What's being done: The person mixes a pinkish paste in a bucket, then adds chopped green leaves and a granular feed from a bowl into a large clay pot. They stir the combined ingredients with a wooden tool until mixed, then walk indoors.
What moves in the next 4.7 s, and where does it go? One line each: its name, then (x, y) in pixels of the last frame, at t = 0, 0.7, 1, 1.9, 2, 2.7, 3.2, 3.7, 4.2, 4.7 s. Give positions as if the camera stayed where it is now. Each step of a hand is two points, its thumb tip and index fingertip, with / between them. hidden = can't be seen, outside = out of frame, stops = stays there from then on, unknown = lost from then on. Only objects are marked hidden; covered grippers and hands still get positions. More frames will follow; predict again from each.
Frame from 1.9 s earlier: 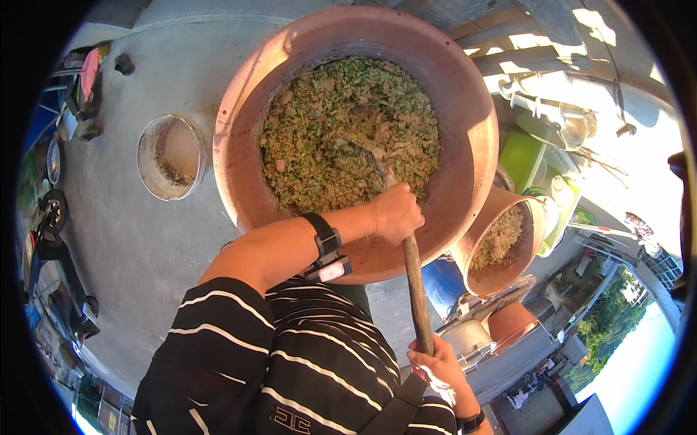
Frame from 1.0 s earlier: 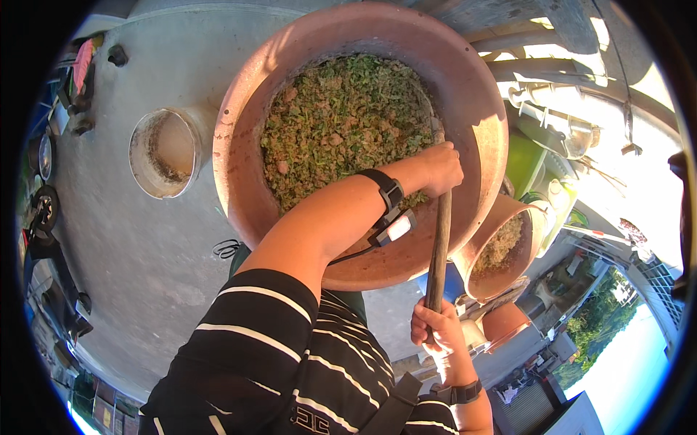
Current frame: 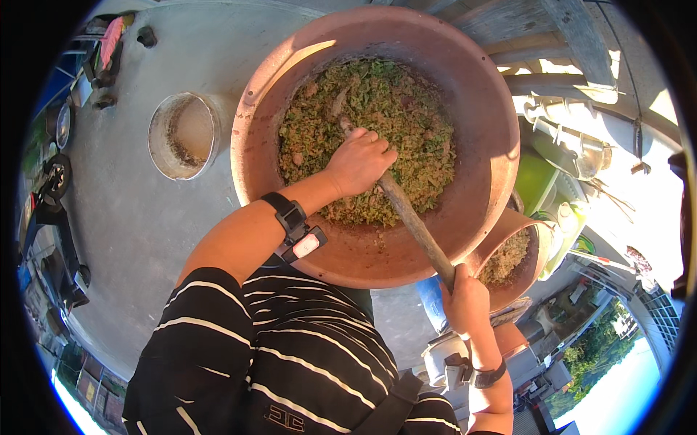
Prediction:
wooden-handled shovel: (390, 187) (430, 229) (423, 217) (441, 262) (455, 267) (383, 260) (378, 264) (410, 294) (477, 337) (481, 315)
left hand: (379, 173)/(382, 172) (418, 206)/(415, 206) (413, 207)/(414, 206) (199, 186)/(201, 174) (173, 186)/(174, 174) (182, 212)/(183, 197) (186, 215)/(188, 200) (180, 190)/(182, 183) (216, 290)/(216, 281) (259, 337)/(258, 325)
right hand: (445, 298)/(462, 291) (510, 328)/(518, 315) (466, 323)/(479, 319) (396, 342)/(387, 348) (389, 344)/(379, 346) (345, 317)/(339, 326) (339, 317)/(335, 326) (353, 333)/(344, 334) (439, 332)/(438, 336) (442, 320)/(449, 326)

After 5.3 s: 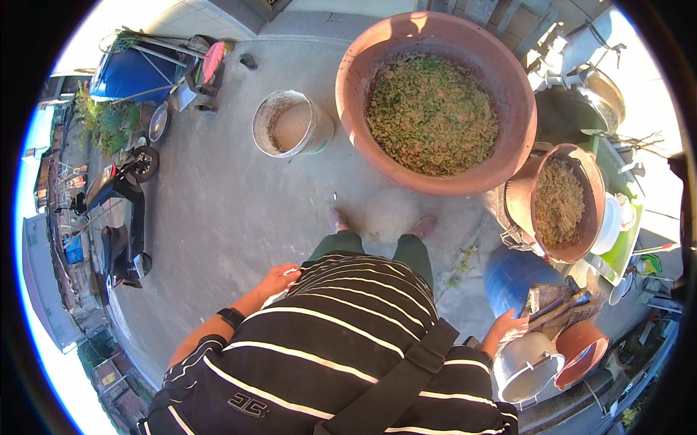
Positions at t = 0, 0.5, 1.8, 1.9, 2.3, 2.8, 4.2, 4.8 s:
dirty white bucket with pinkish paste: (290, 124) (290, 124) (292, 127) (285, 124) (269, 116) (205, 111) (181, 129) (181, 129)
left hand: (299, 273)/(302, 270) (240, 229)/(247, 229) (279, 156)/(288, 160) (277, 159)/(281, 163) (283, 122)/(280, 129) (210, 122)/(205, 129) (194, 134)/(200, 135) (206, 65)/(211, 68)
right hand: (512, 311)/(528, 314) (380, 239)/(385, 229) (315, 250)/(326, 253) (313, 232)/(323, 237) (328, 234)/(338, 239) (266, 193)/(276, 189) (237, 156)/(250, 163) (274, 89)/(287, 91)

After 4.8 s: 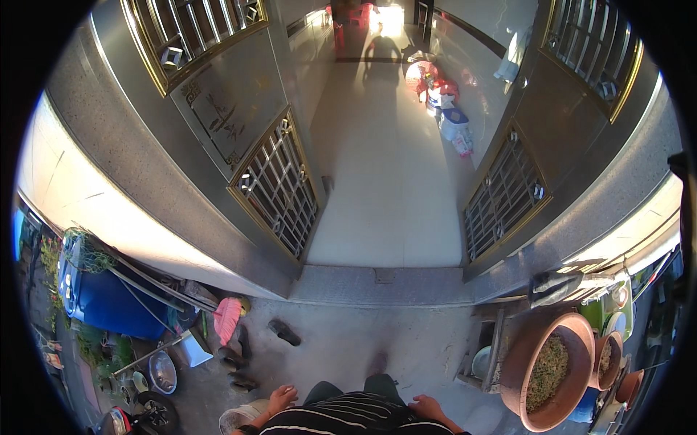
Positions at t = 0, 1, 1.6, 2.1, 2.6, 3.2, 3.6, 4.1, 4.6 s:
left hand: (295, 391)/(295, 387) (306, 232)/(308, 237) (336, 143)/(336, 149) (347, 110)/(345, 117) (339, 52)/(339, 55) (343, 34)/(343, 36) (351, 17)/(353, 19) (366, 11)/(367, 12) (369, 6)/(371, 7)
right hand: (407, 408)/(413, 401) (437, 277)/(440, 281) (441, 175)/(450, 182) (419, 108)/(424, 114) (406, 59)/(410, 59) (381, 32)/(382, 31) (378, 23)/(378, 22) (380, 17)/(380, 15) (371, 11)/(371, 10)

